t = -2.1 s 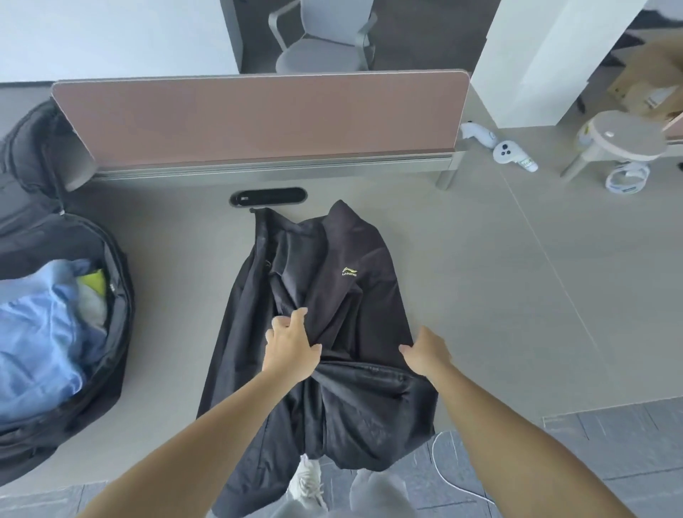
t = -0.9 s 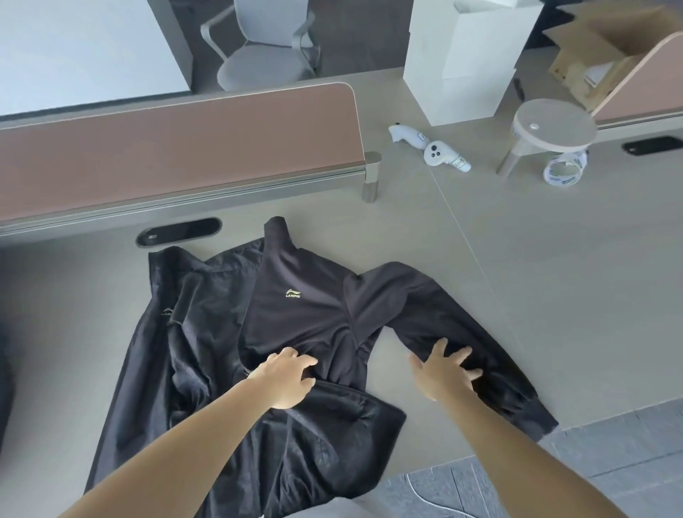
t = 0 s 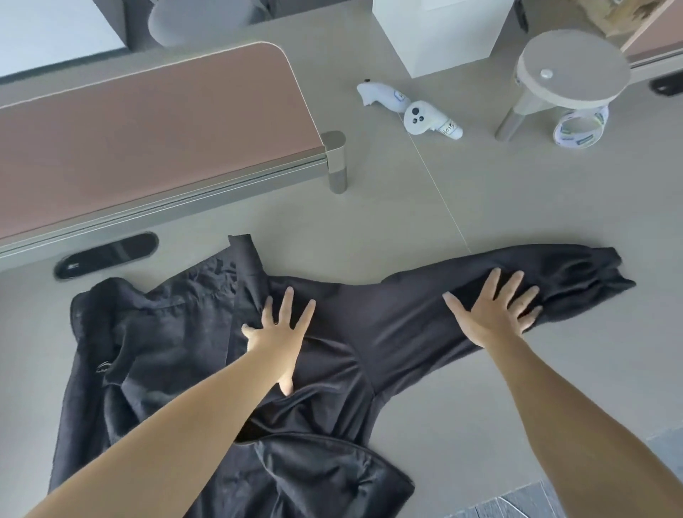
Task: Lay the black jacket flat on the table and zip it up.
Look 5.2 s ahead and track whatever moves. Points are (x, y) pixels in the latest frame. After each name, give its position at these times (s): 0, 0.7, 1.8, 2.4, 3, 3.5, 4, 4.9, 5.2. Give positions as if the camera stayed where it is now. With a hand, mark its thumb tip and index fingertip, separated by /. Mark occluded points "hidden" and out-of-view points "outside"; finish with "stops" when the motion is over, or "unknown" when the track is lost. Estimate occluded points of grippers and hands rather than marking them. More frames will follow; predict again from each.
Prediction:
black jacket: (251, 401) (231, 414) (165, 503) (190, 487) (166, 508) (173, 488) (212, 491) (261, 512) (258, 510)
left hand: (290, 391)/(308, 297) (236, 409)/(219, 336) (189, 509)/(193, 465) outside outside outside outside outside outside
right hand: (446, 293)/(496, 274) (340, 327)/(356, 288) outside outside outside outside outside outside (381, 472)/(379, 438)

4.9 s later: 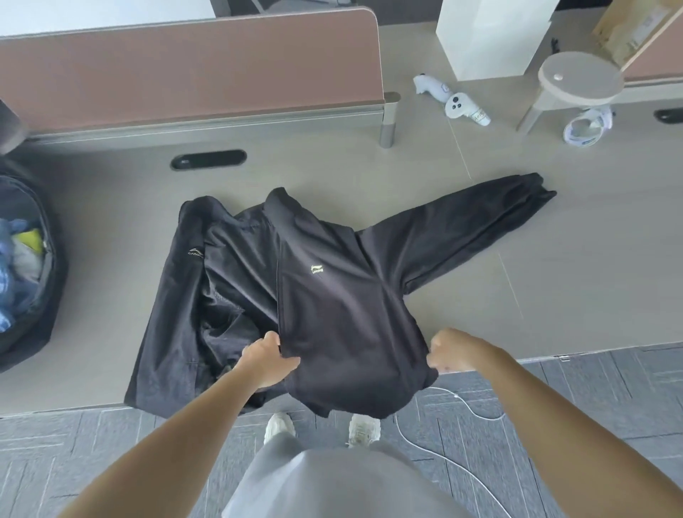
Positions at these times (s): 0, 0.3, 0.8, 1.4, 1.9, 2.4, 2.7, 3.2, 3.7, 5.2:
black jacket: (293, 320) (291, 321) (278, 304) (275, 257) (285, 222) (278, 240) (290, 254) (265, 262) (249, 277) (222, 272)
left hand: (297, 357)/(278, 345) (287, 338)/(279, 345) (279, 303)/(252, 272) (271, 229)/(256, 201) (265, 199)/(254, 184) (200, 268)/(169, 270) (189, 298)/(148, 294) (169, 320)/(180, 301) (151, 378)/(143, 382) (187, 337)/(200, 316)
right hand: (441, 362)/(448, 366) (382, 317)/(385, 301) (305, 290)/(305, 262) (296, 212)/(302, 192) (302, 176)/(308, 168) (289, 272)/(302, 247) (317, 298)/(326, 275) (235, 300)/(249, 292) (185, 332)/(187, 333) (248, 283)/(241, 298)

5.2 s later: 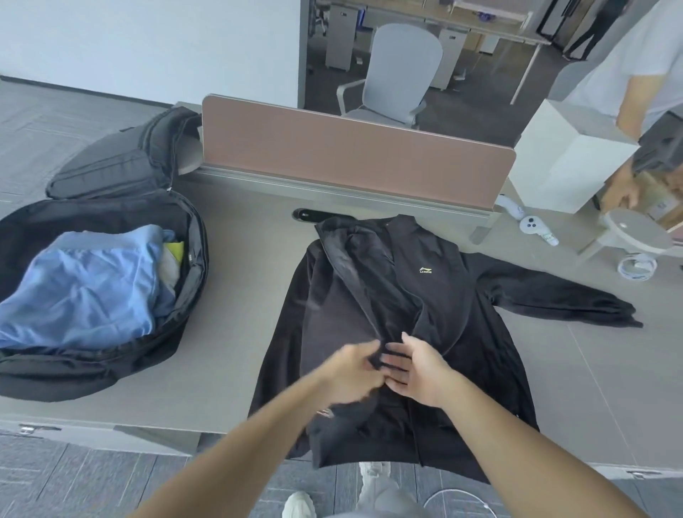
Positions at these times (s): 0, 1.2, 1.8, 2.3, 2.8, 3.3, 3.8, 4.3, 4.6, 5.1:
black jacket: (395, 320) (400, 335) (405, 322) (407, 320) (413, 308) (396, 307) (394, 322) (398, 341) (396, 342) (404, 342)
left hand: (374, 375)/(390, 357) (356, 426)/(356, 401) (386, 359)/(375, 348) (385, 281)/(372, 271) (408, 292)/(394, 284) (359, 283)/(339, 273) (376, 322)/(352, 319) (396, 359)/(377, 335) (390, 373)/(373, 341) (415, 352)/(399, 363)
right hand: (402, 335)/(385, 349) (415, 417)/(423, 422) (437, 355)/(438, 362) (423, 278)/(416, 281) (363, 251)/(369, 233) (388, 241)/(389, 244) (413, 298)/(412, 289) (421, 370)/(422, 347) (416, 372)/(419, 358) (409, 408)/(418, 412)

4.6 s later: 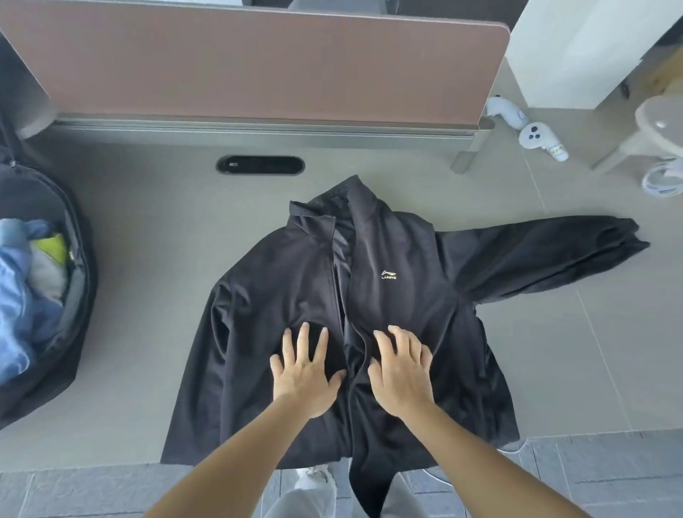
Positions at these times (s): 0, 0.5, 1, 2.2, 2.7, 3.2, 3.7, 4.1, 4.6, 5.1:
black jacket: (350, 326) (358, 326) (366, 341) (370, 332) (360, 327) (358, 320) (361, 325) (355, 329) (347, 299) (342, 297)
left hand: (343, 366)/(323, 327) (369, 341)/(353, 353) (371, 332)/(370, 335) (364, 294)/(358, 295) (309, 232)/(304, 204) (298, 206)/(304, 209) (305, 225)/(302, 225) (283, 193)/(286, 183) (294, 177)/(284, 172) (312, 214)/(300, 224)
right hand: (373, 362)/(380, 339) (366, 405)/(379, 404) (473, 378)/(486, 389) (372, 261)/(369, 248) (364, 213)/(373, 177) (378, 193)/(375, 194) (384, 207)/(393, 203) (370, 197)/(375, 204) (355, 177)/(365, 172) (340, 213)/(347, 216)

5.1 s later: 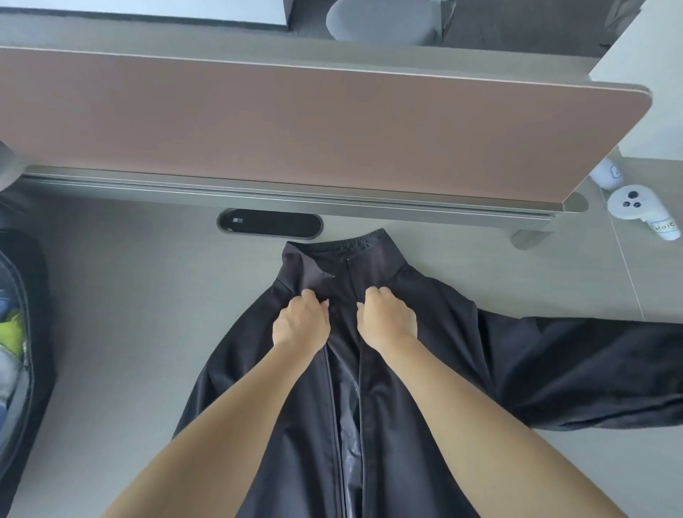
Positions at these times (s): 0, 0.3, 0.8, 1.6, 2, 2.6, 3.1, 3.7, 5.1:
black jacket: (352, 422) (353, 424) (352, 419) (350, 409) (351, 402) (347, 435) (343, 448) (336, 430) (354, 437)
left hand: (325, 299)/(310, 307) (310, 302)/(304, 312) (323, 310)/(299, 307) (321, 269)/(315, 271) (320, 234)/(314, 230) (307, 396)/(273, 373) (279, 393)/(254, 353) (325, 442)/(303, 410) outside/(355, 507)
right hand: (361, 300)/(370, 301) (361, 294)/(368, 309) (353, 262)/(356, 276) (347, 300)/(356, 303) (350, 298)/(358, 303) (397, 349)/(387, 331) (411, 403)/(413, 361) (351, 432)/(356, 380) (332, 312)/(327, 286)

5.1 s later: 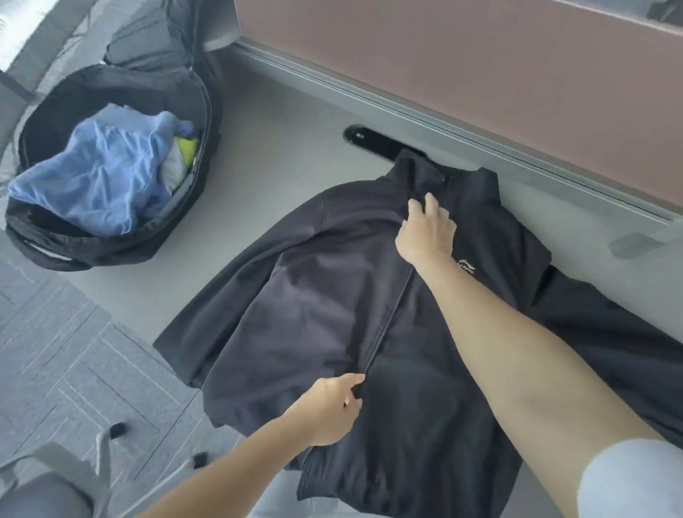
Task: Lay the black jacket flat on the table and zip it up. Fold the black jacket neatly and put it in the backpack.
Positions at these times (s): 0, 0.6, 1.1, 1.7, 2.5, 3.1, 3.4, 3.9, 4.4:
black jacket: (384, 326) (387, 330) (375, 331) (376, 339) (368, 331) (314, 317) (327, 337) (308, 313) (240, 278)
left hand: (356, 396)/(362, 374) (318, 392)/(301, 332) (317, 411)/(312, 347) (302, 386)/(305, 343) (212, 326)/(201, 317) (150, 244)/(169, 195) (87, 277)/(93, 259) (17, 211)/(43, 192) (19, 147)/(49, 134)
right hand: (408, 228)/(412, 208) (341, 390)/(373, 354) (368, 426)/(369, 432) (345, 433)/(358, 429) (278, 313)/(287, 291) (199, 206)/(208, 204) (210, 210)/(224, 196) (189, 230)/(205, 225) (165, 205)/(190, 197)

